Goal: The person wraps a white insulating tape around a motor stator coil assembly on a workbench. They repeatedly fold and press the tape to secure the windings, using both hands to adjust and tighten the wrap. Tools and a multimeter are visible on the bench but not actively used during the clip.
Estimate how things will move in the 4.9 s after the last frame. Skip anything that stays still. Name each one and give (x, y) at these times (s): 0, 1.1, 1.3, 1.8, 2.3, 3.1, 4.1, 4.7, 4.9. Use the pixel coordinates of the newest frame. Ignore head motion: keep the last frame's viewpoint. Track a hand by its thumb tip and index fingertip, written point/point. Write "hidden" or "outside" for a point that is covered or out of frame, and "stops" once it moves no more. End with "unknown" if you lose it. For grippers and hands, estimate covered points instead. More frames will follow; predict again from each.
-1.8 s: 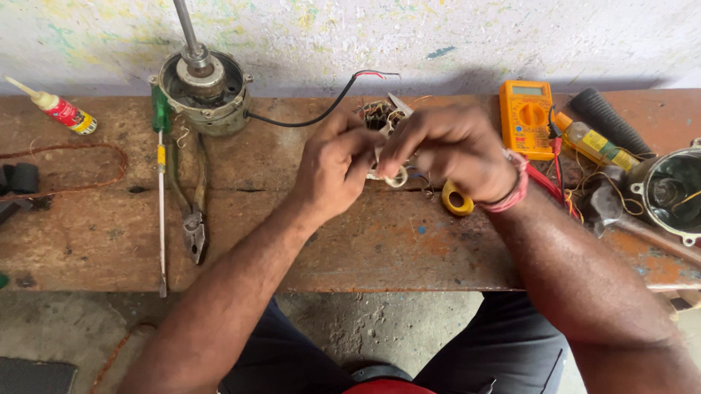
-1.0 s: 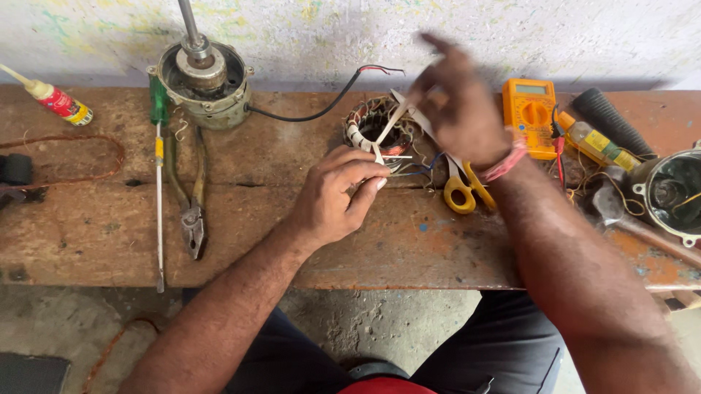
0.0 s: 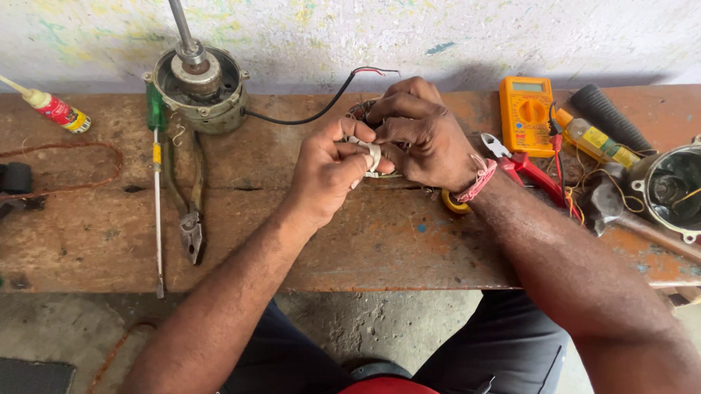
white insulating tape strip: (372, 158) (387, 151) (390, 145) (391, 150) (377, 167) (376, 175) (394, 133) (386, 125) (389, 125)
motor stator coil: (379, 134) (387, 138) (391, 138) (393, 137) (389, 133) (378, 132) stops
left hand: (366, 155)/(369, 138) (374, 138)/(380, 137) (374, 141)/(375, 130) (382, 140)/(378, 139) (368, 151)/(369, 151) (380, 159)/(369, 149) (378, 159)/(372, 140) (379, 162)/(371, 148) (378, 169)/(371, 146)
right hand: (376, 160)/(375, 142) (410, 145)/(406, 137) (409, 144)/(404, 136) (409, 152)/(400, 142) (397, 177)/(391, 166) (398, 141)/(384, 128) (432, 62)/(424, 84) (377, 46)/(382, 63) (384, 44)/(388, 60)

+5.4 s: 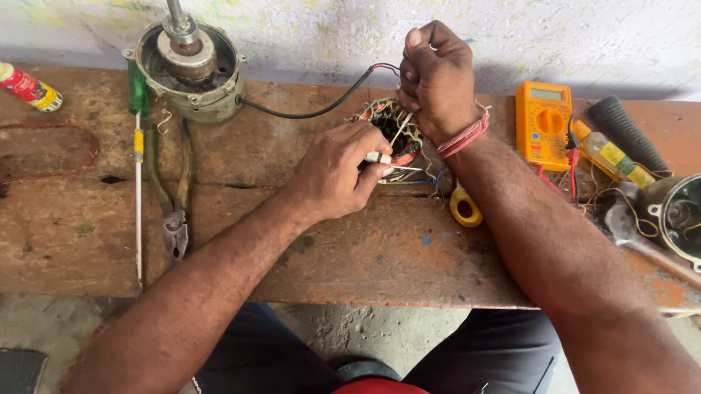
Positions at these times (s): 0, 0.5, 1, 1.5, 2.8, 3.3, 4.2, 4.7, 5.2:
white insulating tape strip: (401, 128) (402, 129) (400, 129) (399, 128) (409, 149) (386, 162) (398, 176) (380, 162) (417, 186)
left hand: (384, 166)/(379, 155) (389, 185)/(392, 146) (386, 180)/(387, 150) (391, 191)/(370, 106) (378, 158)/(376, 142) (378, 158)/(379, 138) (406, 155)/(389, 144) (373, 212)/(389, 183) (372, 200)/(375, 195)
right hand: (412, 32)/(415, 53) (412, 33)/(416, 56) (414, 31)/(418, 55) (421, 30)/(422, 52) (437, 79)/(438, 100) (370, 219)/(391, 211) (366, 226)/(383, 216) (378, 248)/(375, 240) (458, 186)/(450, 175)

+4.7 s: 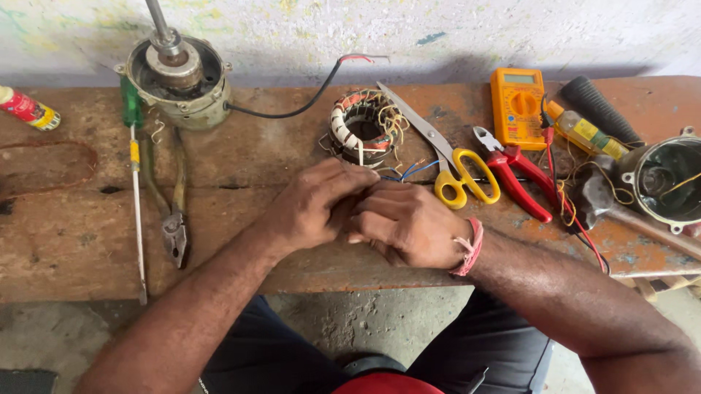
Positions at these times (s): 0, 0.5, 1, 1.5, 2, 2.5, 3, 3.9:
white insulating tape strip: (361, 156) (400, 177) (396, 193) (366, 226) (336, 208) (365, 164) (373, 236) (367, 215)
left hand: (359, 206)/(371, 176) (358, 195)/(360, 189) (364, 205)/(363, 200) (390, 278)/(389, 279) (258, 219)/(278, 205) (357, 206)/(370, 178) (348, 206)/(365, 181) (376, 180)/(362, 187)
right hand: (366, 240)/(361, 231) (440, 174)/(431, 164) (507, 120)/(511, 118) (381, 220)/(354, 218) (361, 231)/(354, 203) (363, 226)/(383, 203) (361, 222)/(375, 203) (386, 277)/(389, 274)

